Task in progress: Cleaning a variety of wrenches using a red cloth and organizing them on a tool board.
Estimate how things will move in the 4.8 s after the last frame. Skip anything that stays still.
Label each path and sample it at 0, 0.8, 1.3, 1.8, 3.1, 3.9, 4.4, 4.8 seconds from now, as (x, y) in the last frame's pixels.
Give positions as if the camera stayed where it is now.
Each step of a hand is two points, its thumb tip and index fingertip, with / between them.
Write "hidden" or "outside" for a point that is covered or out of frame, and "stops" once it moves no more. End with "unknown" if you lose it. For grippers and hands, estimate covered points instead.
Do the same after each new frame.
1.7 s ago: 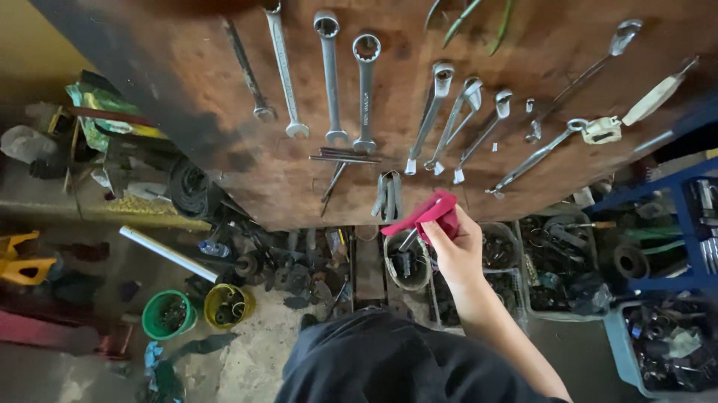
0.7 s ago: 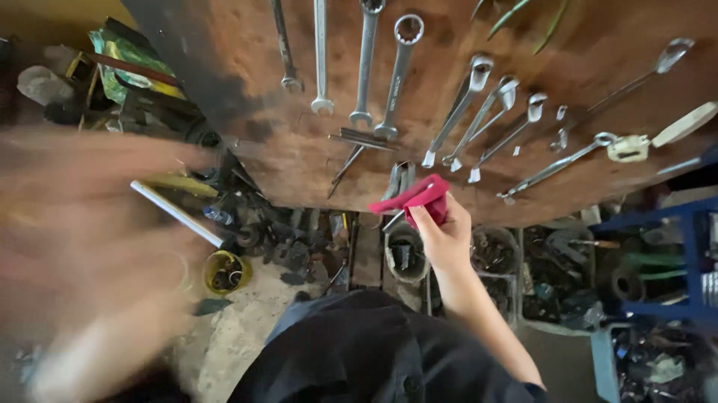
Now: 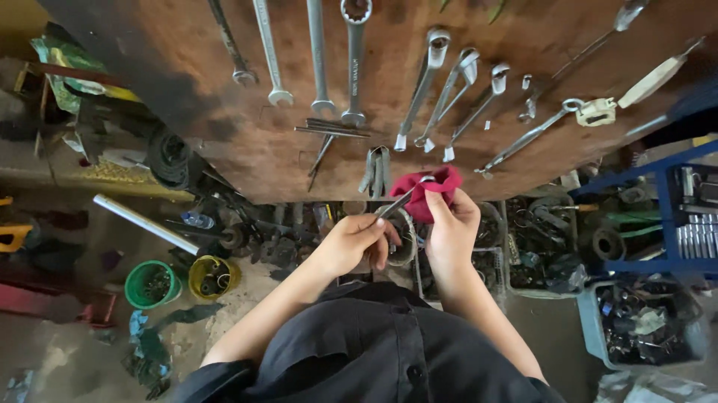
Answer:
red cloth: (429, 193) (471, 182) (447, 196) (451, 205) (540, 126) outside outside outside
small silver combination wrench: (398, 203) (434, 193) (440, 187) (436, 191) (510, 103) outside outside outside
left hand: (382, 223)/(393, 244) (417, 209)/(424, 227) (426, 212)/(422, 228) (436, 176)/(437, 173) (515, 96)/(515, 96) outside unknown
right hand: (431, 190)/(425, 185) (465, 180)/(466, 173) (440, 197)/(438, 195) (445, 207)/(448, 205) (556, 128)/(540, 125) outside outside outside

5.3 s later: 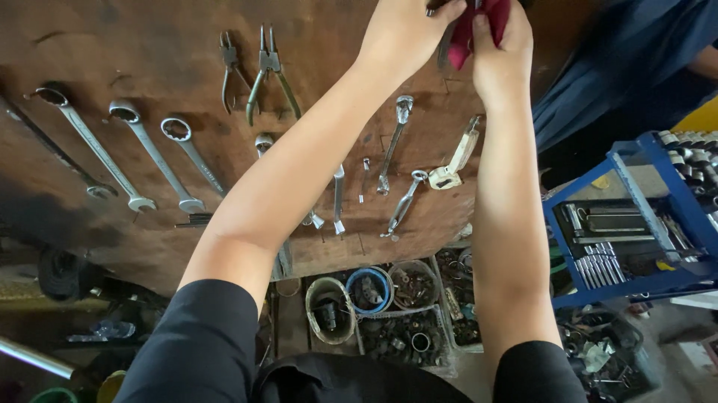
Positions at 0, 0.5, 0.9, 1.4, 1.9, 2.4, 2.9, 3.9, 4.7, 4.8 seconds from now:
red cloth: (476, 27) (477, 50) (431, 142) (463, 125) (450, 134) (417, 207) (389, 306) (375, 320) (357, 320) (355, 319)
small silver combination wrench: (445, 39) (454, 48) (400, 121) hidden hidden hidden hidden hidden hidden hidden
medium silver combination wrench: hidden hidden (427, 104) (472, 84) (455, 95) (392, 176) (352, 287) (354, 317) (338, 320) (337, 324)
left hand: (461, 3)/outside (454, 12)/(443, 15) (407, 109)/(401, 107) unknown
right hand: (480, 15)/(482, 0) (479, 39)/(482, 30) (426, 138)/(432, 128) (462, 118)/(464, 114) (445, 127)/(447, 127) (417, 212)/(410, 206) (405, 325)/(389, 307) (382, 315)/(387, 304) (364, 316)/(369, 306) (360, 320)/(367, 315)

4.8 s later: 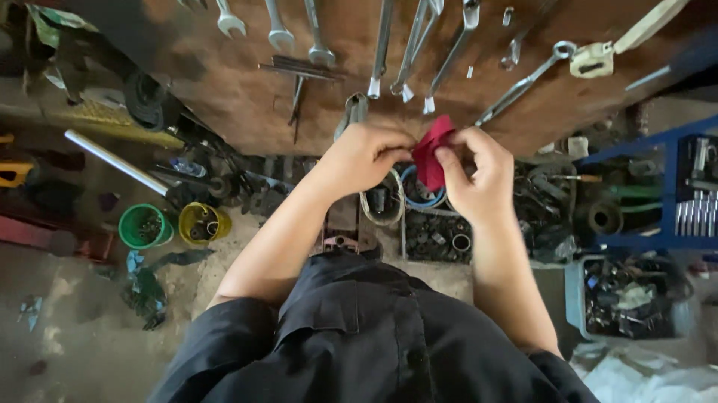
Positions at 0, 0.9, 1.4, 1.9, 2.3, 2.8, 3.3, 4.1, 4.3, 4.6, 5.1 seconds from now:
red cloth: (432, 152) (385, 194) (410, 195) (469, 156) (531, 92) (546, 69) (513, 70) (512, 72) (514, 73) (490, 111) (530, 80)
medium silver combination wrench: (413, 151) (364, 189) (392, 192) (453, 145) (504, 93) (539, 68) (524, 51) (499, 43) (495, 46) (493, 73) (498, 52)
left hand: (405, 157)/(412, 144) (361, 196)/(369, 187) (385, 196)/(395, 188) (445, 150)/(457, 138) (498, 103)/(512, 83) (509, 101)/(513, 101) (473, 98)/(478, 96) (490, 32)/(499, 32) (486, 31)/(493, 30) (501, 56)/(506, 55) (487, 39)/(493, 37)
right hand: (438, 154)/(447, 150) (389, 195)/(394, 195) (417, 199)/(424, 197) (485, 144)/(494, 150) (537, 95)/(533, 89) (553, 74)/(545, 75) (516, 69)/(511, 68) (522, 82)/(528, 75) (527, 80)/(528, 78) (505, 110)/(505, 96) (540, 86)/(534, 84)

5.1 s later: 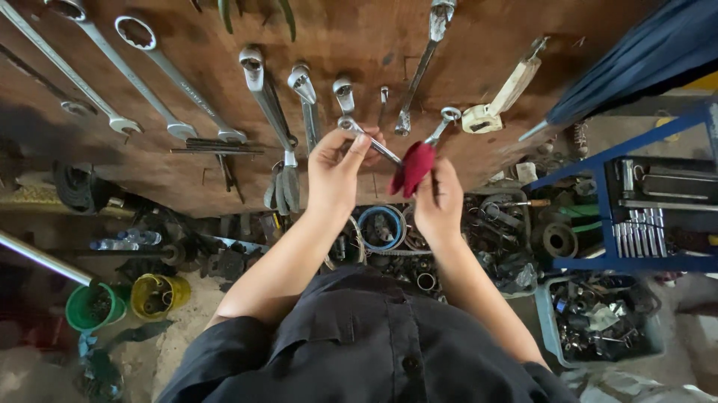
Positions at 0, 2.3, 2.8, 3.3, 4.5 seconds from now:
red cloth: (414, 168) (475, 66) (493, 36) outside outside
medium silver combination wrench: (379, 148) (505, 14) outside outside outside
left hand: (365, 139)/(371, 136) outside unknown
right hand: (424, 172)/(418, 171) (469, 66)/(472, 65) (489, 40)/(486, 37) outside outside

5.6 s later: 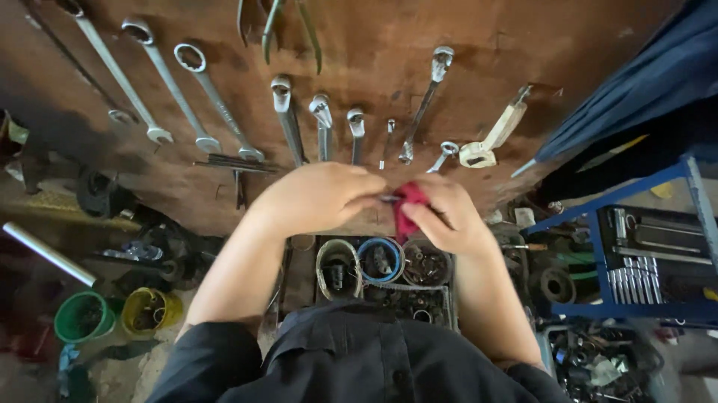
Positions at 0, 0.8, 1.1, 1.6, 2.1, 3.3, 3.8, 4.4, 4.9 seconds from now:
red cloth: (408, 209) (368, 224) (308, 275) (295, 276) (281, 308) (355, 239) (385, 187) (365, 213) (392, 175)
slim silver combination wrench: (387, 198) (347, 223) (287, 269) (277, 274) (265, 304) (337, 232) (370, 187) (349, 205) (371, 182)
left hand: (374, 208)/(371, 202) (336, 237)/(341, 226) (280, 268)/(288, 260) (264, 287)/(271, 277) (253, 325)/(263, 317) (330, 234)/(337, 229) (367, 199)/(371, 191) (341, 208)/(347, 206) (369, 191)/(372, 184)
right hand: (403, 208)/(405, 207) (366, 220)/(359, 218) (310, 268)/(304, 261) (294, 268)/(289, 275) (278, 306)/(276, 312) (351, 234)/(356, 245) (385, 179)/(380, 187) (363, 208)/(368, 215) (392, 176)/(388, 173)

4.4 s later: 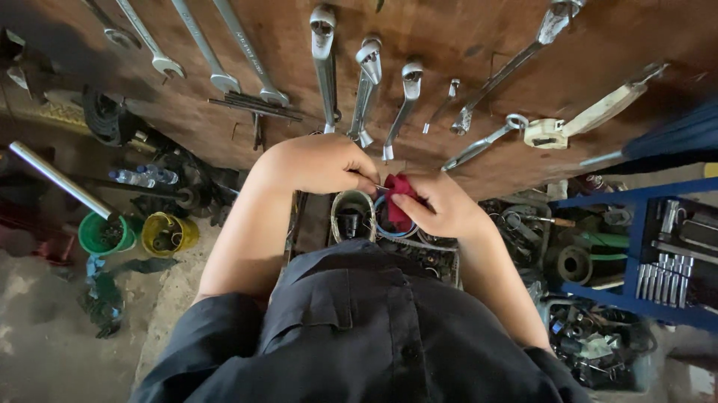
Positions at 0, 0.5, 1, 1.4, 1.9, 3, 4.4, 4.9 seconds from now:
red cloth: (399, 201) (436, 156) (454, 169) (444, 179) (422, 169) (413, 193) (423, 172) (429, 172)
slim silver combination wrench: (381, 189) (410, 162) (392, 175) (390, 183) (381, 183) (370, 205) (381, 178) (387, 190)
left hand: (372, 192)/(378, 188) (407, 173)/(411, 164) (390, 181)/(400, 183) (385, 190)/(392, 192) (377, 190)/(381, 193) (366, 206)/(369, 211) (370, 190)/(371, 194) (381, 187)/(387, 197)
right hand: (399, 195)/(402, 203) (436, 158)/(431, 152) (478, 164)/(460, 151) (469, 172)/(446, 151) (435, 172)/(427, 156) (437, 193)/(415, 175) (443, 166)/(421, 150) (452, 167)/(438, 143)

